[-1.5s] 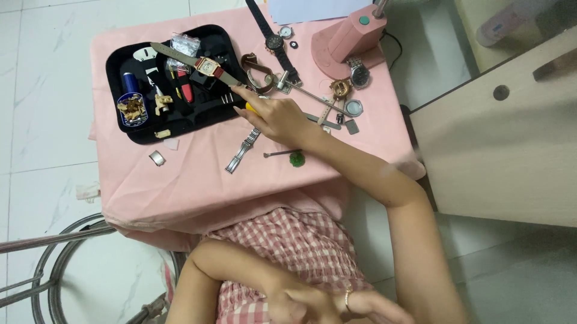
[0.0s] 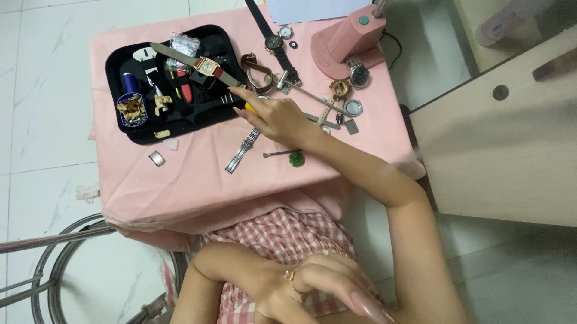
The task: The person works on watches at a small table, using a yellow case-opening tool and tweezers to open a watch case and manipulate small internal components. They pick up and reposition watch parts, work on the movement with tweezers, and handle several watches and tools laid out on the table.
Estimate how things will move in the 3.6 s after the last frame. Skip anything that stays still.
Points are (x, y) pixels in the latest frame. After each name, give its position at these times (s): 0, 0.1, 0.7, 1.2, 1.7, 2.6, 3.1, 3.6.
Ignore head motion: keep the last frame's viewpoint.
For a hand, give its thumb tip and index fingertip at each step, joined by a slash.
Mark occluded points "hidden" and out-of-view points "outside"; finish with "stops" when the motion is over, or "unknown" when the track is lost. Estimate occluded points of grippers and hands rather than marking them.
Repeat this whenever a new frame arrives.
left hand: outside outside (328, 322)/outside outside outside/(350, 308) outside/(328, 323) outside/(340, 320) outside/(350, 306)

